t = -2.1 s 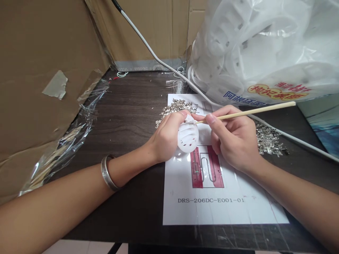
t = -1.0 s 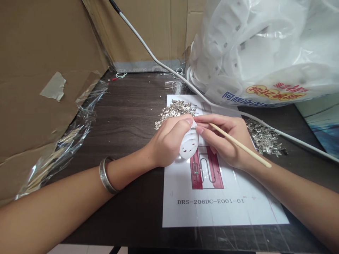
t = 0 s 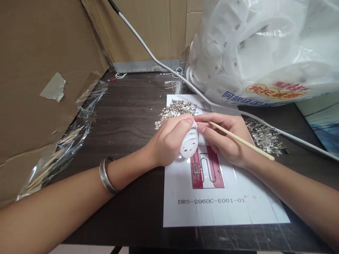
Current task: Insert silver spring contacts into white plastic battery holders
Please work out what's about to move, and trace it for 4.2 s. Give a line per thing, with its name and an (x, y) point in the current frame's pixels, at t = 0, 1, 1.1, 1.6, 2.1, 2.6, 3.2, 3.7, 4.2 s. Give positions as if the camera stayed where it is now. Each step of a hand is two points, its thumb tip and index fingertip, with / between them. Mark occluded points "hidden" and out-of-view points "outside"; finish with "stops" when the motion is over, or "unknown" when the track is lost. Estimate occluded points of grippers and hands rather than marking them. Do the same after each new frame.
wooden stick: (242, 140) (248, 120) (248, 119) (244, 120) (242, 122) (243, 121) (242, 120) (240, 119) (239, 118)
left hand: (192, 116)/(186, 136) (187, 107)/(187, 131) (186, 107)/(186, 131) (187, 109)/(187, 132) (186, 109)/(186, 130) (186, 111)/(187, 132) (187, 112)/(184, 132) stops
right hand: (195, 128)/(190, 126) (199, 122)/(207, 127) (199, 122)/(207, 127) (199, 124)/(205, 126) (199, 124)/(201, 127) (199, 125)/(203, 131) (197, 125)/(201, 135) (195, 125)/(199, 132) (194, 126)/(197, 133)

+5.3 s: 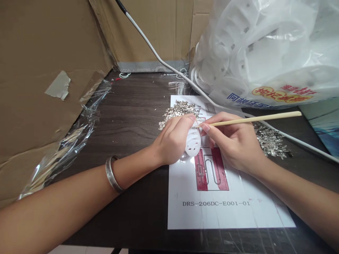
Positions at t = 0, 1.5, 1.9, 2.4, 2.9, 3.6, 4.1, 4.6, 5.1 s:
wooden stick: (248, 120) (253, 122) (254, 124) (254, 123) (256, 123) (253, 122) (253, 120) stops
right hand: (200, 126)/(203, 135) (202, 125)/(205, 132) (202, 128)/(204, 131) (202, 127)/(205, 132) (204, 127)/(207, 131) (202, 127)/(205, 132) (203, 126)/(208, 126) stops

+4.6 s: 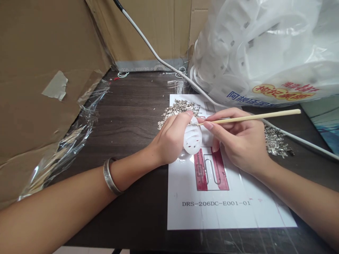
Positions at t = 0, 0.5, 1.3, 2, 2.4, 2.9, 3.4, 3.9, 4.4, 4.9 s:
wooden stick: (249, 118) (251, 118) (250, 121) (248, 117) (252, 120) (257, 125) (253, 121) (249, 121) (252, 119) (254, 122)

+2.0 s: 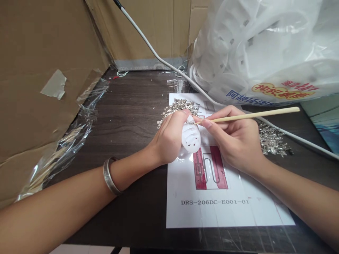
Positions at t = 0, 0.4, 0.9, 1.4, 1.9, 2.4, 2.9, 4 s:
wooden stick: (247, 116) (251, 119) (256, 125) (252, 120) (248, 120) (251, 118) stops

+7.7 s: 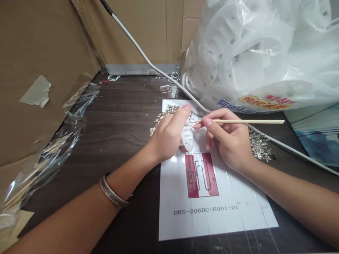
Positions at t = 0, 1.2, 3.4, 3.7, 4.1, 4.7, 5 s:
wooden stick: (240, 121) (232, 117) (235, 119) (238, 122) stops
left hand: (189, 103)/(186, 132) (173, 100)/(196, 122) (186, 105)/(189, 140) (188, 106)/(185, 137) stops
right hand: (199, 119)/(204, 123) (195, 120)/(204, 133) (193, 123)/(200, 131) (193, 128)/(199, 135) stops

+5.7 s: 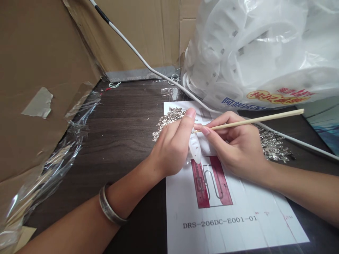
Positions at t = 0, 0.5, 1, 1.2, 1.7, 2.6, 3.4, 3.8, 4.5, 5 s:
left hand: (192, 107)/(189, 142) (192, 107)/(188, 141) (192, 106)/(188, 142) (192, 106)/(187, 143) (191, 106)/(191, 143) (192, 106)/(188, 142) (191, 105)/(187, 141) (192, 106)/(188, 142) (191, 108)/(189, 140) (193, 113)/(189, 139)

